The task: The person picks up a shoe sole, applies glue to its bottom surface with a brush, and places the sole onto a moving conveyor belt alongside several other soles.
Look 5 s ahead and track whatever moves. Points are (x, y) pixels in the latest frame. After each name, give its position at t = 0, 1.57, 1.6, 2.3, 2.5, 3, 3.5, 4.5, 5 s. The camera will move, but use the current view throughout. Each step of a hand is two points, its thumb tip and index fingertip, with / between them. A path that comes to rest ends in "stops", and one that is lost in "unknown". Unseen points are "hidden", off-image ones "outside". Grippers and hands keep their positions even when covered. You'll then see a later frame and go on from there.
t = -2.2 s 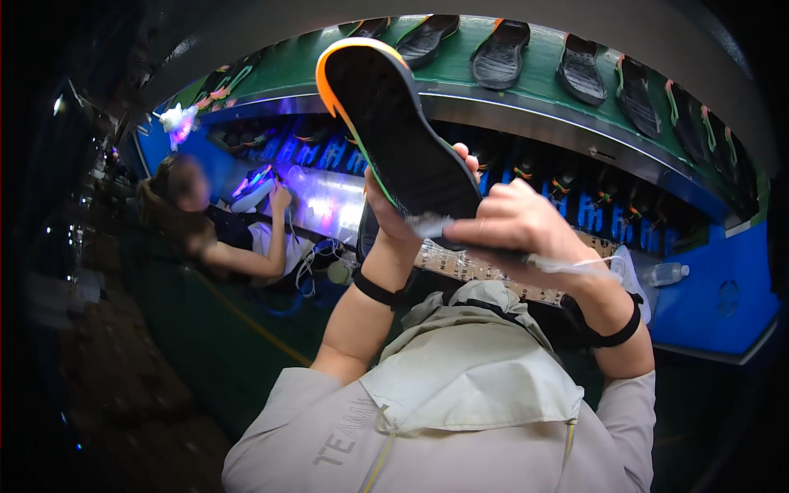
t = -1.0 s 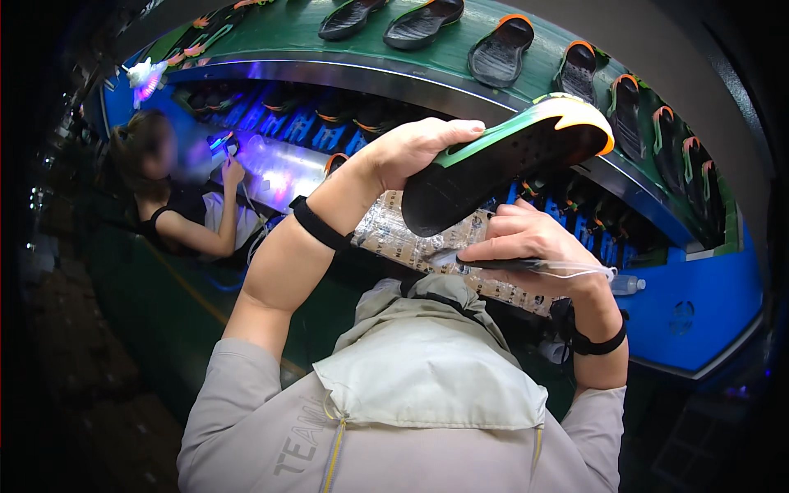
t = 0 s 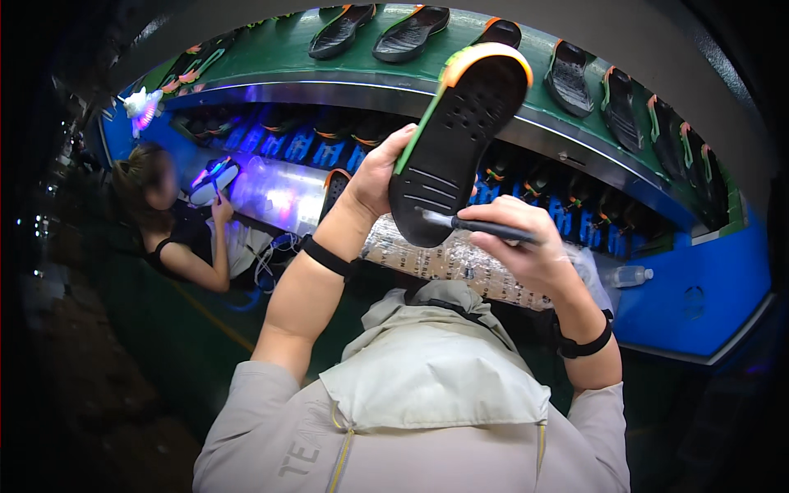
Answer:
black shoe sole with orange and green trim: (459, 142) (447, 198) (444, 198) (428, 194) (428, 194) (409, 182) (409, 182) (296, 167) (362, 221)
glue brush with feed tube: (481, 227) (474, 219) (466, 231) (472, 237) (503, 210) (498, 220) (501, 222) (515, 250) (507, 247)
left hand: (412, 123)/(463, 138) (418, 178)/(446, 187) (416, 179)/(445, 186) (398, 186)/(437, 188) (401, 204)/(427, 179) (402, 213)/(400, 168) (391, 209)/(393, 172) (260, 180)/(307, 158) (332, 223)/(364, 216)
right hand: (470, 256)/(459, 232) (474, 216)/(466, 194) (468, 233)/(458, 212) (468, 251)/(456, 232) (490, 217)/(484, 203) (489, 226)/(486, 214) (494, 228)/(492, 219) (511, 251)/(511, 242) (504, 250)/(504, 241)

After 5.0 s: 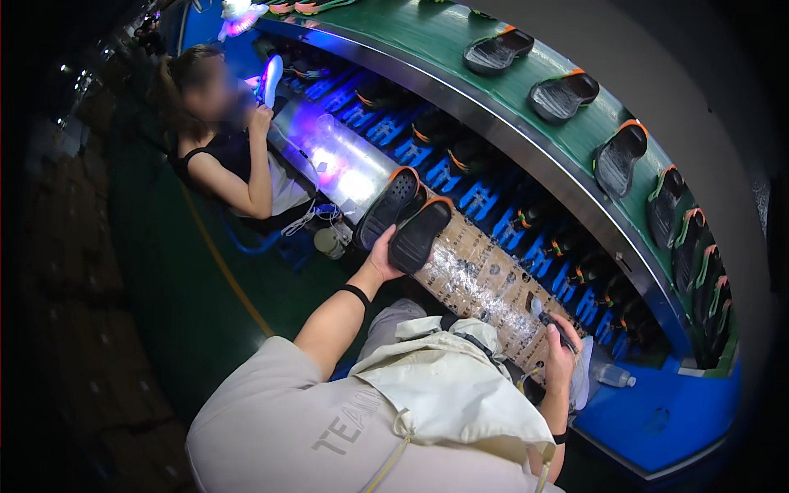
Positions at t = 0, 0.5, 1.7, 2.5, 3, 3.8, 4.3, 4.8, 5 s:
black shoe sole with orange and green trim: (420, 234) (430, 232) hidden (403, 23) stops
black shoe sole with orange and green trim: hidden hidden hidden hidden hidden hidden (420, 95) (545, 258) (557, 277)
glue brush with feed tube: (552, 325) (557, 333) hidden hidden hidden hidden (575, 340) (599, 355) (611, 325)
left hand: (392, 223)/(426, 231) (390, 235)/(424, 234) (371, 36)/(356, 12) outside (335, 6)/outside (304, 28)/(296, 15) (459, 144)/(474, 136) (540, 210)/(567, 243) (545, 231)/(582, 256)
right hand: (550, 328)/(551, 319) (552, 333)/(554, 325) (558, 314)/(557, 305) (504, 176)/(500, 170) (517, 194)/(516, 188) (549, 300)/(550, 293) (573, 335)/(576, 329) (598, 354)/(600, 344) (608, 326)/(609, 314)

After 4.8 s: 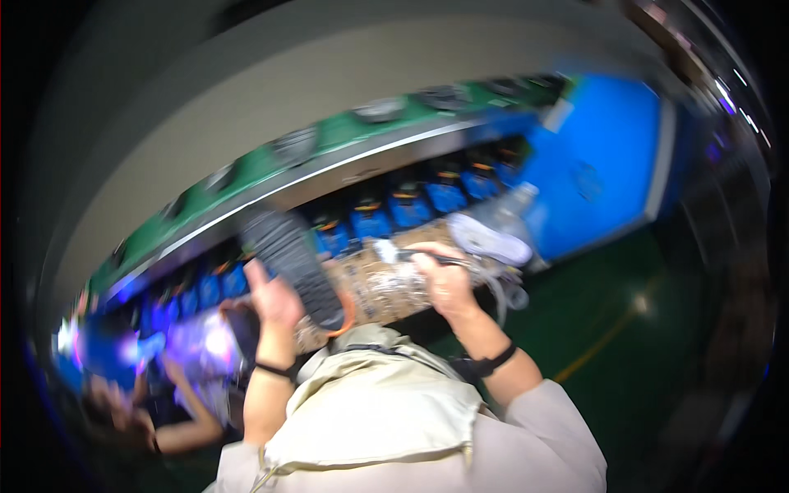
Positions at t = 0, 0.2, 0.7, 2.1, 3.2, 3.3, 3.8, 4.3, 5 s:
black shoe sole with orange and green trim: (296, 269) (306, 274) (311, 277) (307, 277) (212, 281) (205, 293) (195, 266) (272, 230) (276, 234)
glue brush with feed tube: (417, 256) (366, 245) (297, 234) (290, 244) (280, 297) (280, 333) (287, 311) (293, 290) (285, 309)
left hand: (247, 260)/(297, 238) (259, 269)/(301, 238) (262, 279)/(297, 247) (261, 279)/(288, 246) (175, 302)/(206, 249) (167, 309)/(201, 255) (147, 283)/(200, 222) (233, 191)/(281, 206) (248, 190)/(284, 219)
right hand: (412, 259)/(405, 251) (362, 252)/(355, 241) (290, 242)/(284, 234) (286, 254)/(278, 242) (290, 309)/(268, 296) (296, 340)/(271, 331) (297, 322)/(274, 314) (300, 308)/(278, 300) (293, 313)/(268, 310)

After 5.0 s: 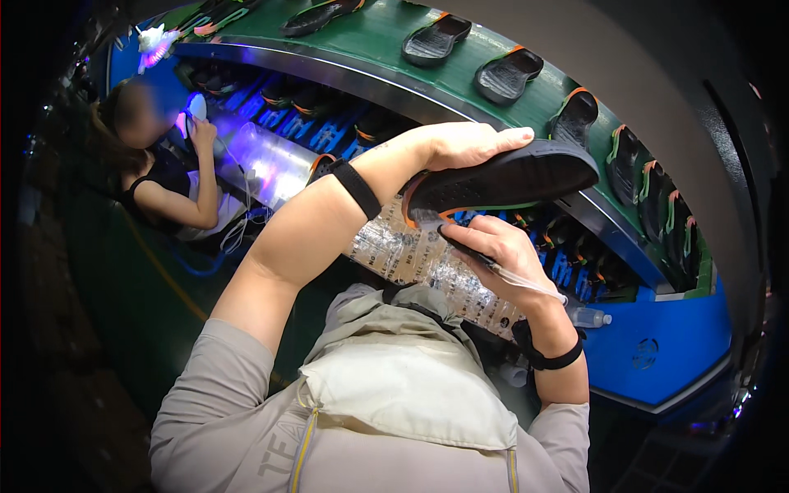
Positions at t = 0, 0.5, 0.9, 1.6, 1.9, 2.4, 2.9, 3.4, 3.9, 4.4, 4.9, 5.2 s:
black shoe sole with orange and green trim: (499, 181) (377, 211) (394, 240) (419, 192) (420, 185) (435, 192) (428, 168) (399, 138) (379, 118) (408, 124) (474, 173) (474, 182)
glue brush with feed tube: (459, 244) (502, 244) (459, 238) (438, 213) (457, 221) (442, 209) (428, 197) (422, 216) (434, 226) (454, 241) (460, 266) (460, 258)
left hand: (528, 134)/(509, 176) (341, 180)/(383, 192) (373, 237)/(403, 242) (392, 199)/(430, 197) (393, 189)/(437, 189) (405, 192)/(455, 199) (397, 175)/(441, 176) (363, 153)/(420, 145) (333, 140)/(431, 145) (357, 124)/(441, 141) (434, 141)/(463, 161) (452, 144)/(468, 167)
right hand: (458, 253)/(447, 230) (495, 244)/(493, 237) (452, 237)/(450, 234) (425, 211)/(432, 203) (447, 228)/(445, 211) (480, 162)/(478, 146) (430, 208)/(425, 186) (421, 225)/(415, 203) (431, 247)/(430, 222) (444, 257)/(439, 233) (453, 283)/(439, 259) (455, 273)/(443, 249)

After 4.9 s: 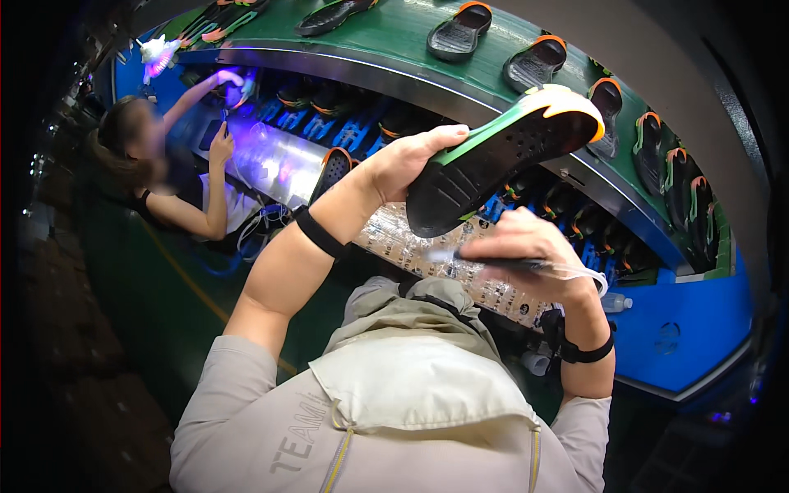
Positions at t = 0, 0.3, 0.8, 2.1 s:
black shoe sole with orange and green trim: (499, 160) (500, 170) (478, 164) (421, 174)
glue brush with feed tube: (491, 259) (490, 250) (492, 238) (483, 188)
left hand: (456, 128)/(487, 148) (475, 130)/(493, 154) (446, 127)/(473, 151) (388, 182)/(425, 176)
right hand: (483, 276)/(468, 252) (485, 266)/(472, 241) (491, 253)/(486, 231) (476, 190)/(475, 180)

